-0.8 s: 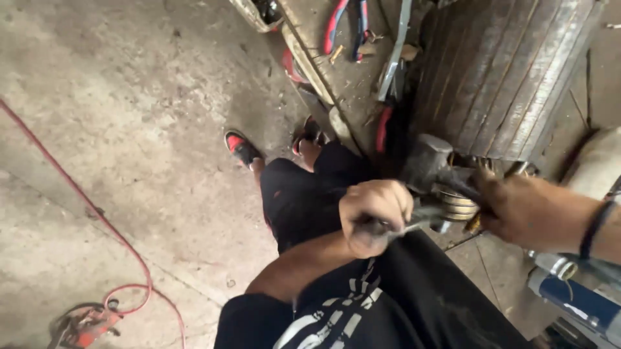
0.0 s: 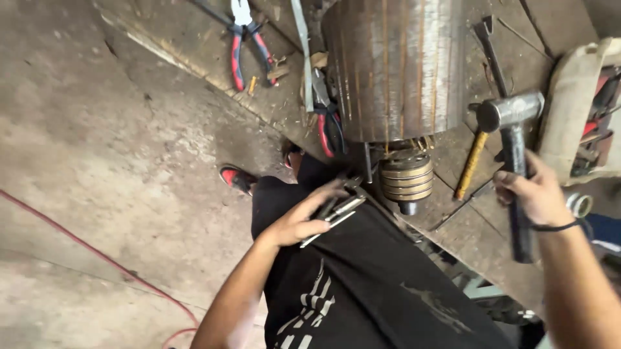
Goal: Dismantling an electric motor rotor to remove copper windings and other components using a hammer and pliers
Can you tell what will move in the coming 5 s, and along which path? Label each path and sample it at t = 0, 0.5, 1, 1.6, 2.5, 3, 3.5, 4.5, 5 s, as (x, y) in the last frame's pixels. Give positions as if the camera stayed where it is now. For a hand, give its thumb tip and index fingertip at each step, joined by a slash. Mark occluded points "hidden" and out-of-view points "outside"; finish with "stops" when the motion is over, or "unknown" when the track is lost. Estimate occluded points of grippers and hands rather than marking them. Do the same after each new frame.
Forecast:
black-handled sledge hammer: (514, 155) (447, 177) (447, 177) (447, 177) (447, 177) hidden hidden hidden hidden
silver locking pliers: (337, 206) (330, 204) (312, 203) (318, 253) (312, 211) (328, 186) (339, 174) (339, 180) (340, 180)
left hand: (330, 225)/(343, 195) (313, 223)/(315, 187) (292, 240)/(281, 201) (313, 276)/(301, 266) (310, 208)/(307, 186) (332, 187)/(331, 181) (343, 175)/(338, 177) (339, 180)/(332, 184) (341, 183)/(334, 183)
right hand: (496, 176)/(504, 164) (453, 190)/(461, 186) (334, 240)/(315, 215) (335, 291)/(323, 283) (286, 248)/(295, 227) (294, 195)/(316, 190) (312, 175)/(323, 180) (317, 187)/(325, 187) (313, 184)/(327, 187)

